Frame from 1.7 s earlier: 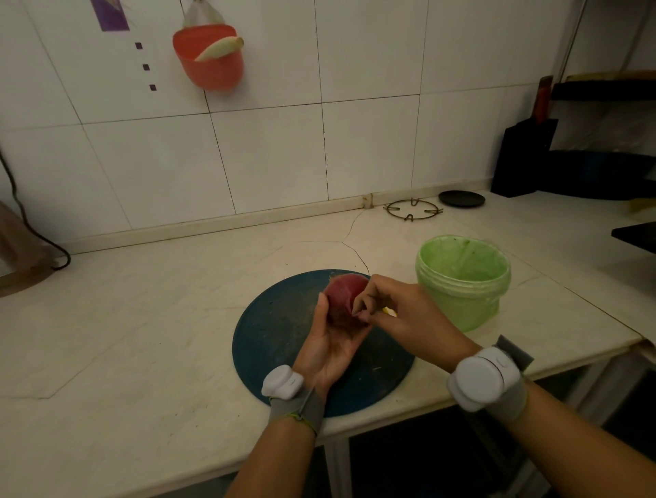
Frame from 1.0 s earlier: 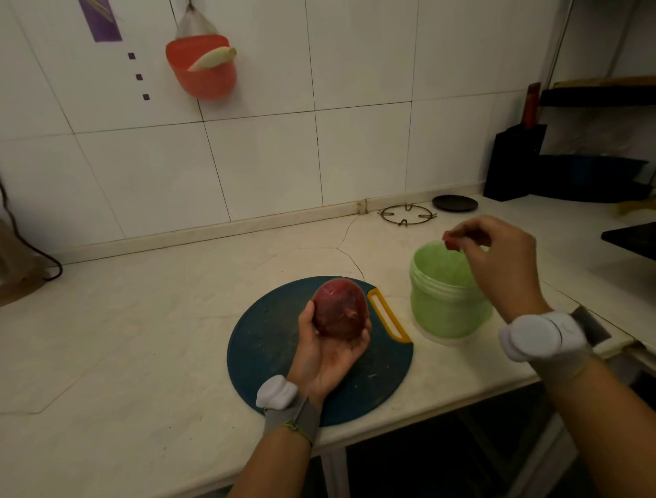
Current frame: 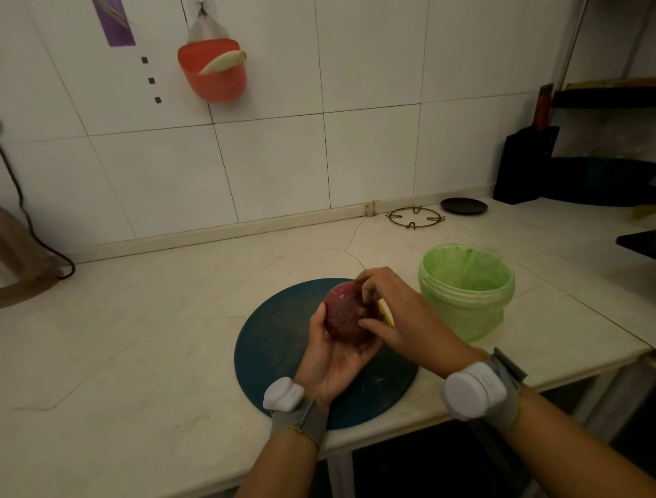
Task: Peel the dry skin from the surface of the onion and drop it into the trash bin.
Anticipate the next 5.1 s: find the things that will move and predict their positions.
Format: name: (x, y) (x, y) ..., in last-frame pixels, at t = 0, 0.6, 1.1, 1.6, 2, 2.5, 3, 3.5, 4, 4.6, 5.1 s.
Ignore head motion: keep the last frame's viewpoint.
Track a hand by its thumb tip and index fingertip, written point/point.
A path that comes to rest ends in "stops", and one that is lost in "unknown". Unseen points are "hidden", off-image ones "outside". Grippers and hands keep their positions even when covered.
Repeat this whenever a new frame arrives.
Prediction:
red onion: (350, 312) (351, 312) (341, 311) (347, 312) (349, 310) (348, 310) (347, 310) (344, 307) (343, 308) (343, 312) (362, 320)
left hand: (339, 300)/(366, 297) (343, 302)/(368, 297) (334, 299)/(357, 299) (327, 301)/(360, 299) (340, 309)/(348, 290) (354, 316)/(347, 294) (352, 316)/(350, 299) (353, 318)/(347, 299) (352, 317)/(343, 294) (354, 321)/(344, 295) (368, 331)/(358, 293)
right hand: (358, 321)/(365, 303) (353, 313)/(355, 294) (351, 334)/(344, 327) (463, 251)/(460, 242) (397, 284)/(410, 265) (343, 315)/(366, 288) (343, 314)/(365, 288) (342, 327)/(364, 300) (357, 307)/(363, 295) (360, 308)/(359, 301) (368, 280)/(366, 273)

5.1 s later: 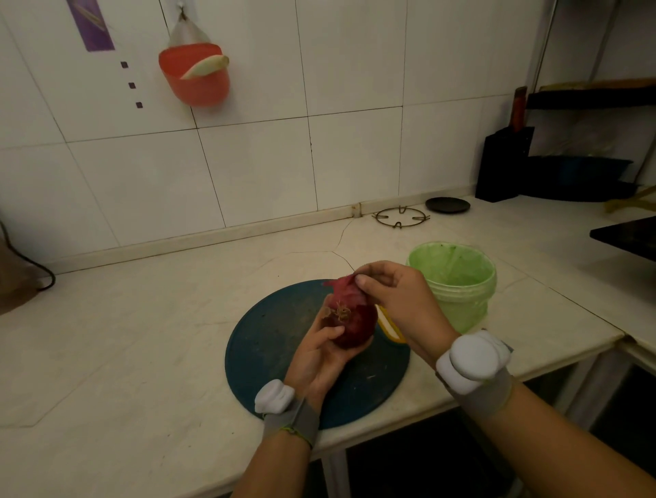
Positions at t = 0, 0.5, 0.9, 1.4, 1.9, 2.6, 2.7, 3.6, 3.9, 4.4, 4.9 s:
red onion: (351, 319) (350, 310) (339, 302) (338, 320) (339, 318) (338, 315) (341, 313) (339, 319) (342, 320) (340, 313) (345, 316)
broad piece of onion skin: (344, 289) (458, 251) hidden hidden hidden hidden hidden hidden hidden hidden hidden
left hand: (356, 330)/(346, 293) (348, 320)/(356, 299) (339, 318)/(342, 298) (323, 310)/(348, 303) (327, 305)/(342, 291) (338, 325)/(353, 297) (340, 327)/(356, 300) (319, 312)/(362, 305) (310, 302)/(368, 308) (314, 299)/(354, 304) (329, 308)/(356, 304)
right hand: (356, 279)/(353, 273) (462, 235)/(451, 233) (363, 295)/(374, 270) (339, 346)/(331, 292) (338, 348)/(353, 313) (349, 346)/(365, 312) (351, 344)/(368, 313) (350, 356)/(346, 319) (344, 356)/(355, 317) (347, 303)/(340, 288) (340, 323)/(333, 281)

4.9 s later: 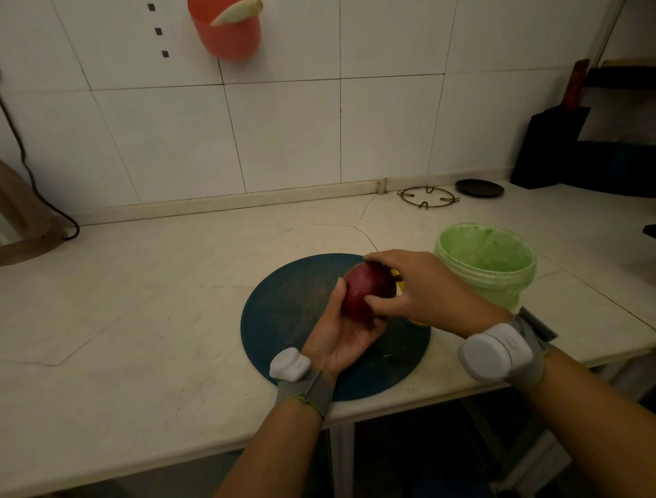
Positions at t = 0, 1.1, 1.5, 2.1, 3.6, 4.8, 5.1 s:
red onion: (369, 291) (358, 288) (355, 288) (373, 274) (410, 238) (410, 252) (408, 245)
left hand: (354, 281)/(380, 280) (335, 270)/(379, 279) (333, 274)/(379, 279) (358, 250)/(389, 265) (396, 218)/(424, 226) (423, 238)/(412, 236) (416, 230)/(413, 227)
right hand: (363, 298)/(359, 253) (366, 291)/(359, 263) (356, 286)/(373, 270) (391, 254)/(400, 267) (443, 223)/(445, 192) (438, 241)/(422, 214) (421, 242)/(426, 213)

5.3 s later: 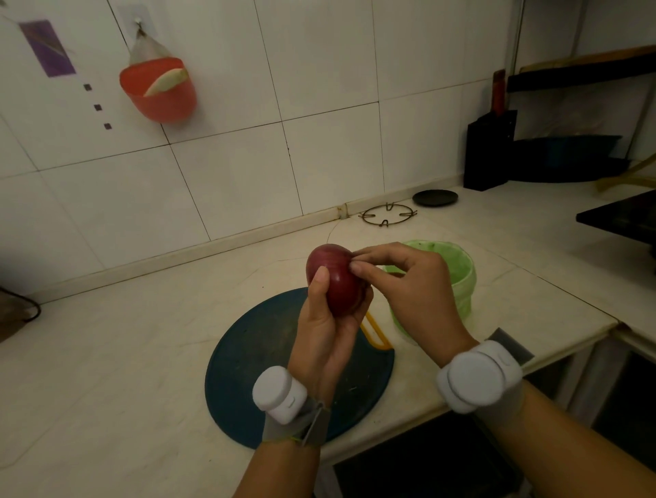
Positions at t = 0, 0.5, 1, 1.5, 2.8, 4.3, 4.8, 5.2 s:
red onion: (336, 279) (341, 278) (349, 275) (357, 281) (355, 280) (361, 303) (363, 311) (361, 319)
left hand: (336, 268)/(346, 256) (346, 262)/(351, 261) (354, 262)/(360, 256) (338, 267)/(370, 262) (330, 265)/(360, 262) (340, 272)/(383, 291) (344, 286)/(370, 305) (340, 292)/(376, 314)
right hand: (354, 262)/(354, 258) (361, 254)/(365, 259) (394, 221)/(397, 220) (435, 230)/(429, 228) (424, 247)/(420, 242) (355, 318)/(364, 290) (366, 297)/(359, 289) (357, 288)/(358, 290)

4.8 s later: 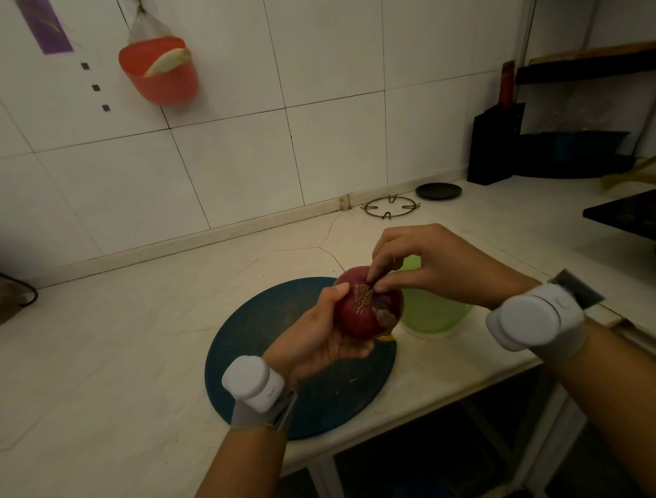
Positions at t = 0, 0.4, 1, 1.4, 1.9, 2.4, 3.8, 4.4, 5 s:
red onion: (368, 302) (366, 310) (355, 291) (367, 292) (359, 295) (356, 295) (355, 299) (364, 297) (356, 294)
narrow strip of onion skin: hidden hidden hidden hidden hidden hidden (371, 273) (383, 255) (442, 258)
left hand: (350, 276)/(374, 296) (346, 282)/(381, 305) (334, 268)/(377, 296) (372, 299)/(379, 285) (376, 316)/(369, 270) (370, 323)/(364, 271) (368, 324)/(363, 272) (369, 329)/(370, 269) (367, 299)/(354, 250)
right hand: (372, 287)/(365, 279) (363, 278)/(364, 281) (422, 244)/(427, 240) (414, 236)/(411, 227) (373, 293)/(358, 255) (378, 278)/(358, 256) (374, 273)/(371, 274) (387, 251)/(385, 248) (449, 235)/(431, 237)

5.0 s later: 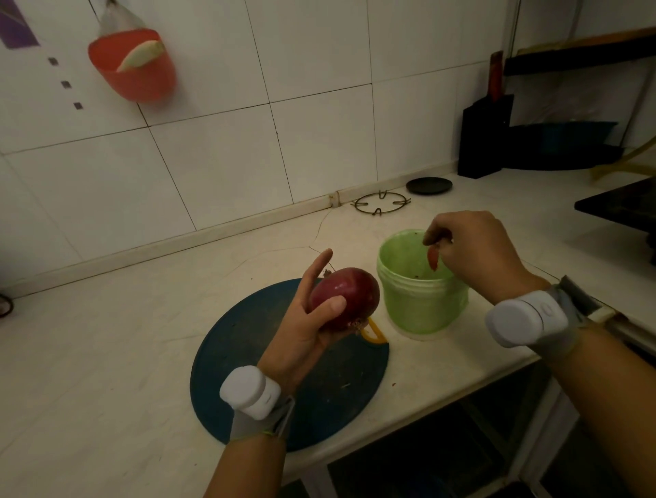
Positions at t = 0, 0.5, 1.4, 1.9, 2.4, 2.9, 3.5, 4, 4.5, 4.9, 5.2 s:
red onion: (344, 299) (338, 291) (339, 298) (333, 295) (324, 290) (330, 292) (319, 292) (322, 308) (322, 315) (330, 291) (343, 278)
left hand: (355, 305)/(341, 251) (357, 311)/(341, 257) (357, 316)/(344, 268) (351, 320)/(335, 264) (336, 320)/(325, 259) (337, 311)/(327, 252) (334, 313)/(319, 257) (338, 320)/(321, 264) (317, 320)/(332, 281) (325, 294)/(334, 262) (335, 277)/(346, 250)
right hand: (440, 233)/(422, 235) (358, 283)/(348, 243) (355, 300)/(338, 260) (349, 300)/(336, 260) (347, 307)/(336, 261) (329, 325)/(324, 266) (333, 281)/(324, 257) (324, 275)/(322, 280) (324, 274)/(315, 276) (340, 251)/(332, 258) (358, 236)/(350, 246)

